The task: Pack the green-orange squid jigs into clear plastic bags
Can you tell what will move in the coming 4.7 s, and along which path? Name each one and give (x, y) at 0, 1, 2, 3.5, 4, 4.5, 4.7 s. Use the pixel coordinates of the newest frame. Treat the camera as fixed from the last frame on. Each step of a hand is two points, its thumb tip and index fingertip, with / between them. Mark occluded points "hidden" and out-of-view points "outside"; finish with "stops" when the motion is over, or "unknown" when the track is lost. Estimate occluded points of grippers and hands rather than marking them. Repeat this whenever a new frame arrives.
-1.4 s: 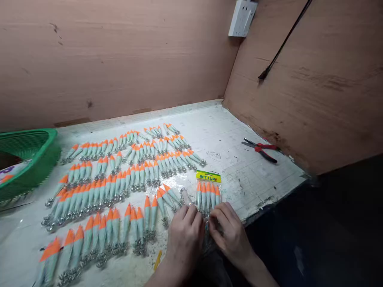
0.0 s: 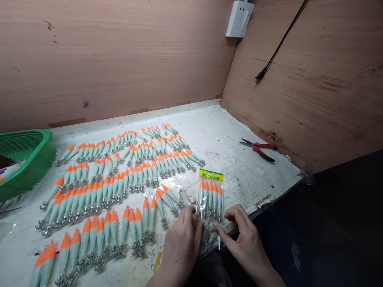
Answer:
left hand: (196, 221)/(198, 216) (209, 214)/(215, 212) (209, 231)/(206, 237) (200, 232)/(209, 226) (200, 233)/(208, 233) (200, 224)/(201, 231) (200, 219)/(202, 226)
right hand: (221, 222)/(225, 222) (227, 221)/(225, 229) (217, 214)/(213, 218) (281, 237)/(282, 243) (235, 244)/(226, 238) (234, 225)/(230, 227) (230, 217)/(227, 221)

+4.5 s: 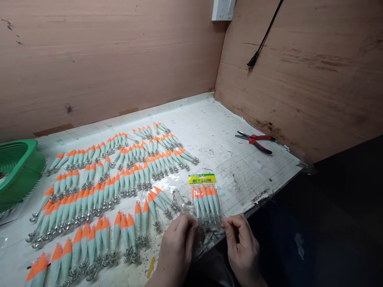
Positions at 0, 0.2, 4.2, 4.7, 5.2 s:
clear plastic bag of squid jigs with yellow header: (205, 201) (204, 202) hidden (167, 115) (167, 115)
left hand: (192, 226)/(194, 233) (193, 220)/(195, 228) outside unknown
right hand: (228, 224)/(224, 228) (223, 217)/(221, 221) unknown

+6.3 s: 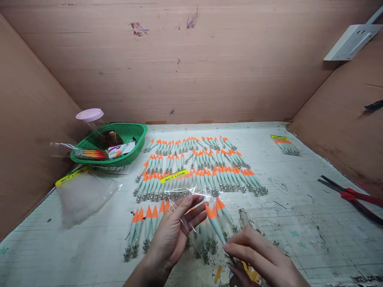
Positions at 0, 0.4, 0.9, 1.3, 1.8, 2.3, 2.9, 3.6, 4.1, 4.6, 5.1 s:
clear plastic bag with yellow header: (183, 199) (194, 192) (194, 198) (194, 204) (193, 206) (197, 212) (194, 212) (186, 213) stops
green-orange squid jig: (215, 225) (200, 208) (192, 202) (187, 213) (186, 211) (192, 213) (191, 213) (181, 212) (185, 212) (186, 215) (187, 217)
green-orange squid jig: (226, 213) (226, 213) (225, 213) (225, 212) (225, 212) (215, 227) (199, 209) (184, 207) (189, 208) (189, 210) (190, 211)
green-orange squid jig: (220, 216) (220, 216) (220, 216) (220, 216) (220, 216) (220, 216) (220, 216) (220, 216) (211, 214) (198, 211) (193, 205)
left hand: (191, 198)/(197, 198) (188, 202)/(199, 195) (193, 207)/(201, 197) (190, 203)/(199, 195) (186, 200)/(193, 194) (192, 201)/(197, 195) (196, 209)/(201, 201) (182, 199)/(187, 193) (188, 200)/(193, 195) (187, 202)/(192, 196) (190, 205)/(196, 199)
right hand: (234, 255)/(221, 250) (225, 245)/(209, 227) (217, 240)/(203, 224) (221, 250)/(205, 232) (240, 230)/(229, 225) (232, 258)/(219, 247) (225, 251)/(208, 232) (228, 237)/(222, 234) unknown

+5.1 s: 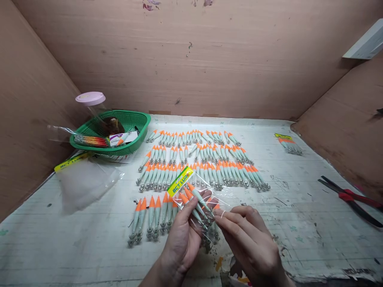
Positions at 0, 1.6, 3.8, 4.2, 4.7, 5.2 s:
clear plastic bag with yellow header: (195, 204) (189, 203) (185, 203) (187, 202) (189, 204) (194, 204)
green-orange squid jig: (191, 209) (183, 207) (178, 207) (182, 209) (183, 210) (189, 212)
green-orange squid jig: (195, 203) (187, 202) (183, 202) (187, 205) (188, 206) (194, 209)
green-orange squid jig: (199, 198) (192, 198) (187, 197) (191, 200) (192, 201) (198, 204)
green-orange squid jig: hidden hidden (190, 193) (195, 194) (196, 196) (203, 199)
green-orange squid jig: hidden hidden (230, 220) (214, 203) (208, 199) (214, 203)
left hand: (196, 197)/(202, 192) (190, 190)/(193, 186) (188, 189)/(189, 183) (192, 193)/(193, 187) (193, 194)/(195, 189) (201, 196)/(203, 195)

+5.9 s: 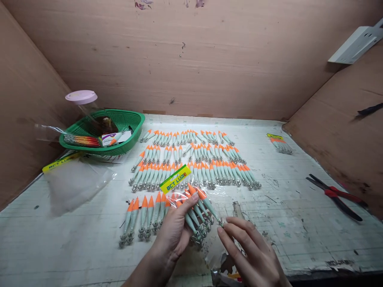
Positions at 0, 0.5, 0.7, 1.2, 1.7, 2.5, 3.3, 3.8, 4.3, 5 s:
clear plastic bag with yellow header: (189, 204) (191, 204) (194, 208) (223, 211) (235, 212) (237, 208) (236, 209) stops
green-orange squid jig: (186, 215) (187, 216) (191, 221) (216, 221) hidden hidden hidden hidden hidden hidden
green-orange squid jig: (191, 211) (192, 212) (196, 216) (221, 220) hidden hidden hidden hidden hidden hidden
green-orange squid jig: (196, 206) (197, 208) (201, 212) (227, 218) hidden hidden hidden hidden hidden hidden
green-orange squid jig: (199, 201) (200, 203) (204, 206) (232, 216) hidden hidden hidden hidden hidden hidden
green-orange squid jig: (207, 203) (210, 206) (209, 206) (238, 215) (248, 216) (249, 212) (247, 210) stops
left hand: (198, 197)/(198, 196) (199, 197)/(198, 196) (202, 199)/(203, 199) (234, 205)/(229, 201) (238, 243)/(250, 228) (248, 234)/(251, 234) (237, 234)/(248, 219) (236, 231)/(249, 218) (235, 231)/(245, 213) (240, 230)/(245, 213)
right hand: (235, 247)/(217, 232) (234, 242)/(220, 234) (237, 247)/(221, 236) (252, 246)/(252, 241) (261, 246)/(251, 238) (263, 237)/(261, 244) (254, 234)/(246, 233) (250, 232)/(242, 230) (249, 235)/(244, 233) (253, 237)/(248, 243)

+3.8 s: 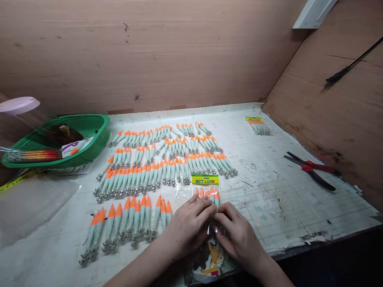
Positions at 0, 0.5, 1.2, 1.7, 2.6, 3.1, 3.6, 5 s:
clear plastic bag with yellow header: (206, 202) (206, 202) (205, 202) (204, 203) (204, 208) (204, 210) (206, 210) (209, 210)
green-orange squid jig: hidden hidden hidden (196, 205) (196, 209) (196, 211) (198, 212) (200, 212)
green-orange squid jig: hidden hidden hidden (201, 204) (201, 208) (201, 210) (203, 211) (205, 211)
green-orange squid jig: hidden hidden hidden (205, 203) (206, 208) (206, 210) (208, 211) (210, 212)
green-orange squid jig: hidden hidden hidden (210, 202) (210, 207) (210, 210) (213, 210) (214, 212)
green-orange squid jig: (217, 201) (217, 203) (215, 203) (215, 203) (215, 208) (215, 210) (218, 212) (220, 213)
left hand: (206, 225)/(218, 210) (206, 225)/(215, 205) (211, 223)/(217, 205) (197, 238)/(199, 240) (196, 245)/(202, 238) (208, 261)/(203, 258) (200, 245)/(204, 254) (200, 230)/(201, 237)
right hand: (220, 225)/(212, 224) (220, 227)/(214, 227) (222, 229)/(217, 236) (211, 249)/(205, 254) (224, 251)/(229, 258) (207, 260)/(216, 265) unknown

